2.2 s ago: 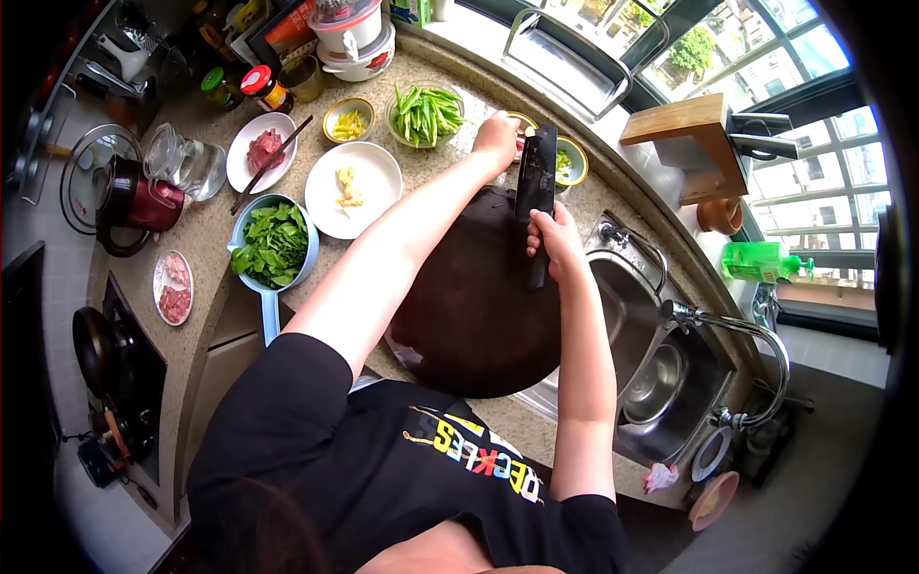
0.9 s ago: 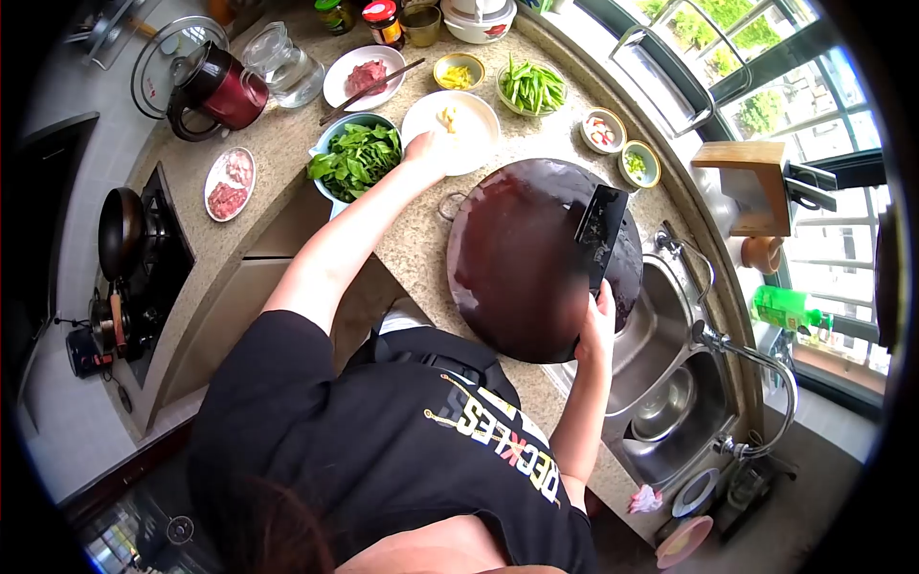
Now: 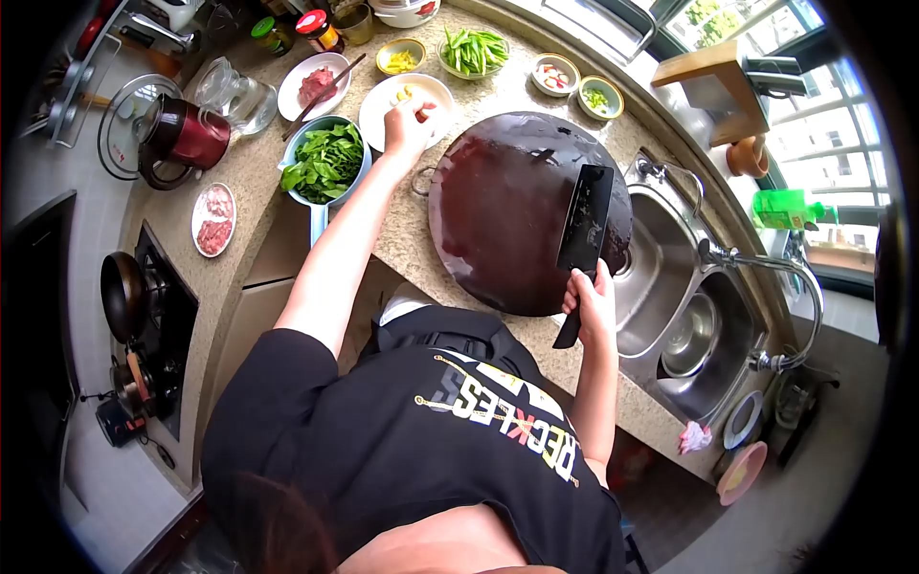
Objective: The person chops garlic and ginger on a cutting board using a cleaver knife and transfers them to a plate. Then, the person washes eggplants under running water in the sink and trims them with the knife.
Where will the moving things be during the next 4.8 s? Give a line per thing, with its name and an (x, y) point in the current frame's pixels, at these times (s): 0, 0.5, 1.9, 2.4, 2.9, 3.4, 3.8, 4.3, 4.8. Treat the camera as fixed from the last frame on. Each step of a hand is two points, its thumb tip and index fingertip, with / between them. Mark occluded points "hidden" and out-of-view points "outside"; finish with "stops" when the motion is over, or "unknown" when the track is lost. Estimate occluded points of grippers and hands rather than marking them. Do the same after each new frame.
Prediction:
black cleaver: (583, 234) (584, 252) (570, 250) (560, 261) (536, 272) (533, 268) (530, 263) (529, 261) (533, 268)
peeled garlic clove: hidden hidden (501, 203) (512, 245) stops
left hand: (437, 116)/(436, 110) (539, 230)/(550, 216) (490, 204)/(500, 196) (501, 247)/(510, 242) stops
right hand: (572, 271)/(580, 268) (570, 285)/(579, 283) (559, 288)/(577, 272) (557, 304)/(566, 294) (556, 322)/(563, 320) (559, 321)/(562, 313) (555, 319)/(559, 314) (552, 318)/(557, 312) (556, 320)/(564, 317)

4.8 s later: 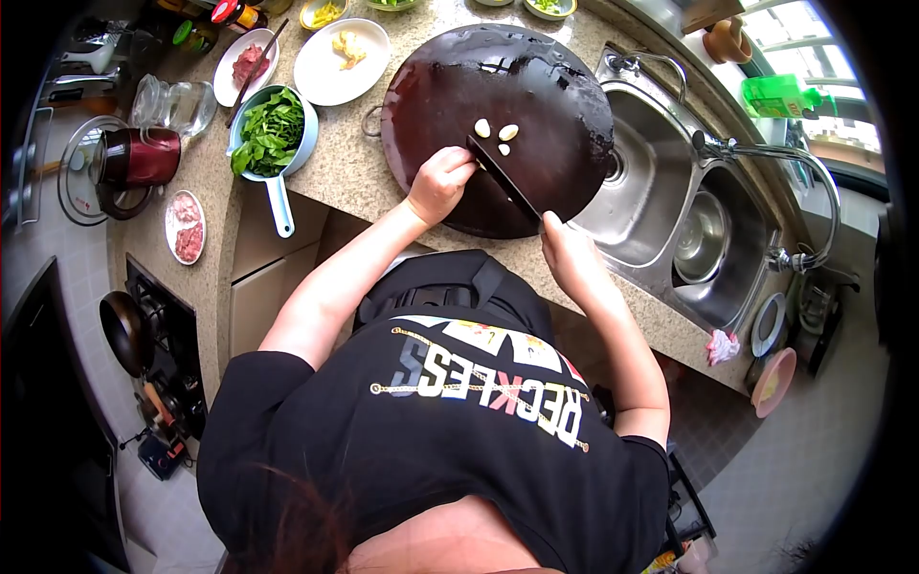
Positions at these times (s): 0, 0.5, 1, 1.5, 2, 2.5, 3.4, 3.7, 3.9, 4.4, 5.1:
black cleaver: (508, 184) (508, 167) (511, 205) (522, 174) (513, 178) (500, 165) (495, 167) (499, 157) (524, 147) (512, 197) (522, 165)
peeled garlic clove: (482, 128) (483, 129) (483, 130) (460, 120) (478, 157) (476, 156) (470, 156) (481, 152) hidden hidden hidden
peeled garlic clove: (508, 132) (508, 132) (508, 132) (508, 132) (508, 132) (508, 132) (508, 132) (508, 132) (508, 132) (515, 127) (480, 156)
left hand: (464, 172)/(475, 164) (469, 171)/(480, 163) (471, 132)/(483, 121) (457, 124)/(454, 118) (465, 166)/(476, 159) (466, 165)/(472, 159) (467, 164)/(471, 160) (472, 161)/(477, 157) (474, 136)/(475, 131) (512, 135)/(512, 125) (477, 161)/(480, 153)
right hand: (546, 236)/(555, 231) (539, 219)/(547, 212) (552, 250)/(561, 244) (554, 222)/(562, 218) (549, 225)/(559, 221) (543, 214)/(547, 206) (534, 217)/(540, 209) (532, 207)/(539, 198) (550, 201)/(558, 193) (551, 235)/(556, 230) (550, 215)/(558, 209)

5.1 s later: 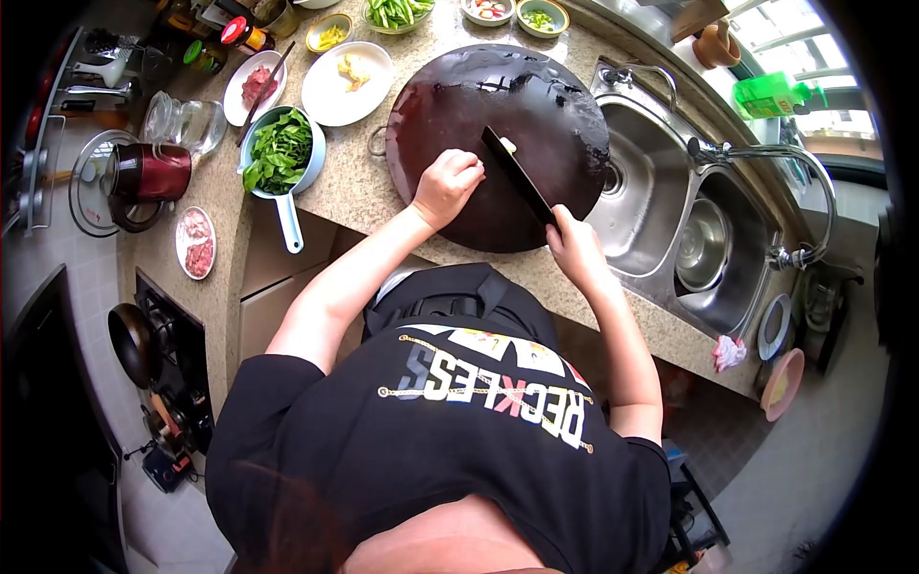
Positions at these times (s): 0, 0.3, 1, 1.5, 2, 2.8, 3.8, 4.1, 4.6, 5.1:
black cleaver: (521, 179) (511, 187) (499, 179) (499, 182) (502, 183) (498, 179) (483, 169) (502, 154) (528, 203) (541, 208)
pile of garlic and ginger slices: (508, 146) (508, 146) (508, 146) (508, 146) (508, 146) (508, 146) (508, 146) (508, 146) (508, 169) (512, 160)
left hand: (478, 177)/(481, 169) (465, 177)/(476, 167) (464, 176)/(471, 170) (463, 176)/(471, 170) (462, 175)/(470, 169) (461, 173)/(470, 168) (464, 178)/(468, 172) (473, 172)/(478, 166) (518, 191)/(522, 150) (512, 155)/(507, 117)
right hand: (550, 227)/(558, 220) (547, 230)/(554, 225) (541, 229)/(545, 223) (541, 232)/(545, 222) (549, 230)/(552, 220) (540, 224)/(545, 214) (524, 216)/(526, 207) (532, 208)/(538, 197) (548, 235)/(553, 215) (586, 252)/(590, 233)

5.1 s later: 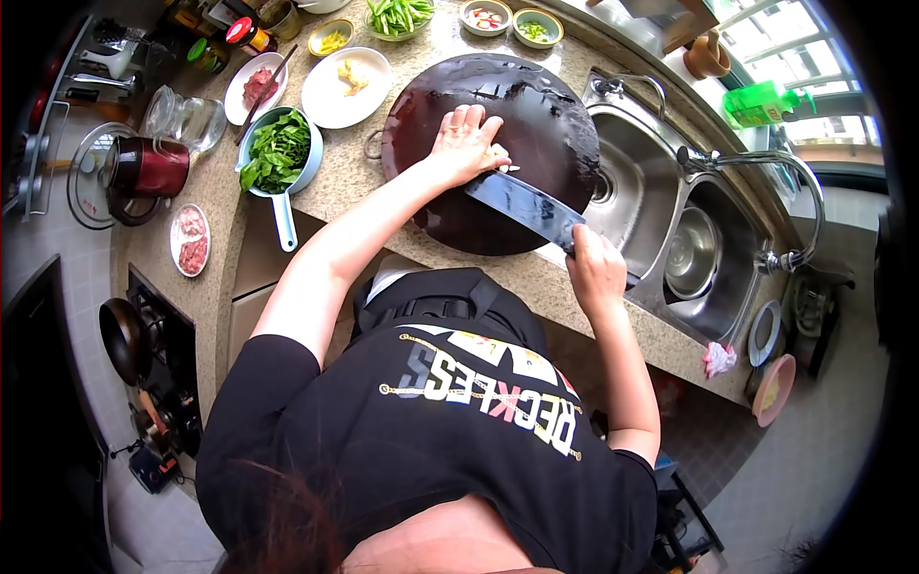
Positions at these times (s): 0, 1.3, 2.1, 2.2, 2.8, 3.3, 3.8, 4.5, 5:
black cleaver: (531, 211) (507, 195) (507, 198) (505, 199) (483, 199) (472, 176) (454, 165) (491, 191) (484, 196)
piece of ginger: (352, 77) (355, 78) (446, 175) (450, 174) (459, 176) (458, 173) (449, 169) (454, 175) (450, 167)
left hand: (504, 160)/(500, 123) (365, 75)/(360, 68) (439, 178)/(432, 166) (444, 172)/(444, 160) (445, 186)/(456, 181) (451, 183)/(457, 175) (448, 184)/(453, 178) (437, 185)/(455, 174) (436, 178)/(451, 172)
right hand: (575, 255)/(579, 235) (535, 241)/(543, 233) (533, 244)/(540, 235) (531, 246)/(537, 235) (521, 263)/(520, 246) (506, 229)/(509, 218) (488, 221)/(491, 207) (518, 237)/(526, 231) (524, 244)/(525, 234)

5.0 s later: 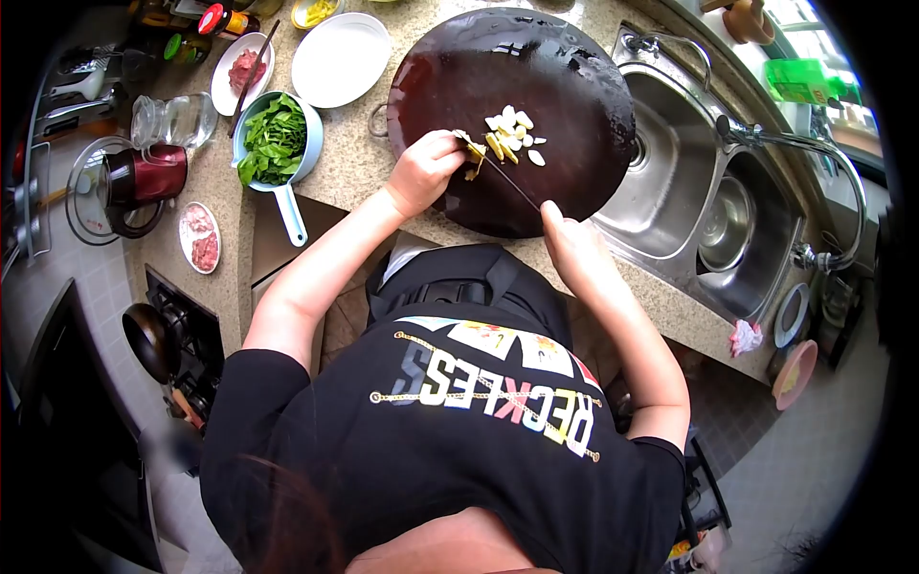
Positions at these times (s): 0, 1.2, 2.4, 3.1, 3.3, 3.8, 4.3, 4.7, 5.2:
black cleaver: (507, 178) (484, 145) (483, 160) (502, 150) (499, 159) (496, 172) (538, 202) (557, 206) (547, 209)
piece of ginger: (467, 148) (465, 148) (459, 150) (461, 150) (430, 133) (340, 68) (341, 80) stops
pile of garlic and ginger slices: (511, 135) (511, 135) (511, 135) (511, 135) (511, 135) (511, 135) (523, 164) (538, 151) (522, 140)
left hand: (452, 160)/(468, 152) (456, 159)/(465, 150) (455, 162)/(458, 154) (452, 158)/(456, 146) (433, 143)/(428, 132) (345, 73)/(337, 66) (527, 200)/(549, 145) (528, 152)/(531, 101) (521, 134)/(529, 94)
right hand: (553, 232)/(554, 222) (520, 202)/(525, 191) (525, 223)/(528, 211) (525, 205)/(534, 195) (532, 217)/(539, 207) (532, 226)/(542, 213) (554, 241)/(558, 210) (588, 245)/(590, 224) (591, 255)/(594, 242)

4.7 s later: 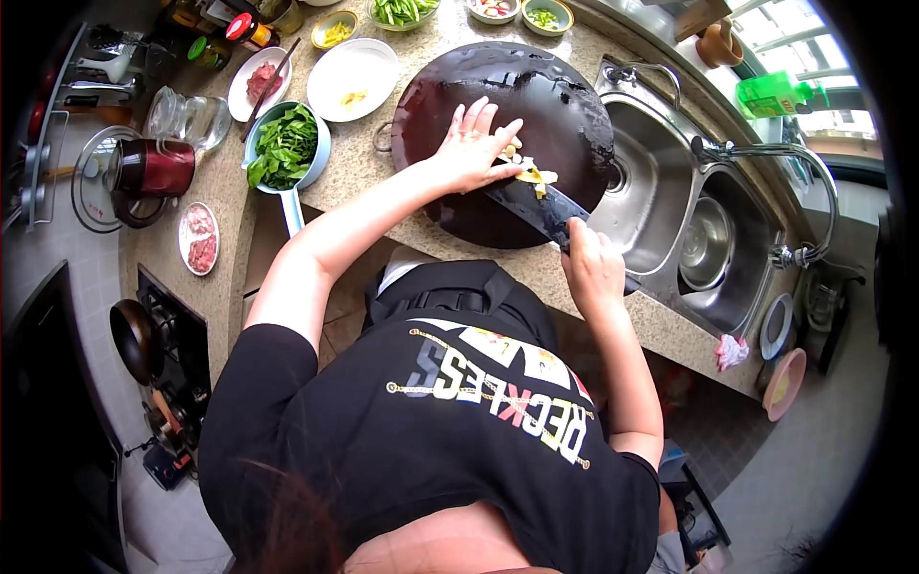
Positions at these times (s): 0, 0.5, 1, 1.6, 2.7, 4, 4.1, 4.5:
black cleaver: (543, 210) (534, 213) (556, 215) hidden (343, 42) (340, 31) (342, 33) (401, 31)
pile of garlic and ginger slices: (526, 166) (512, 157) (506, 154) (509, 144) (325, 27) hidden hidden (326, 24)
left hand: (517, 166)/(520, 121) (511, 151)/(519, 115) (490, 176)/(501, 129) (508, 161)/(504, 133) (340, 36)/(334, 32) (348, 24)/(346, 13) (340, 21)/(340, 14) (326, 27)/(328, 22)
right hand: (572, 245)/(572, 224) (575, 255)/(577, 241) (564, 249)/(562, 245) unknown

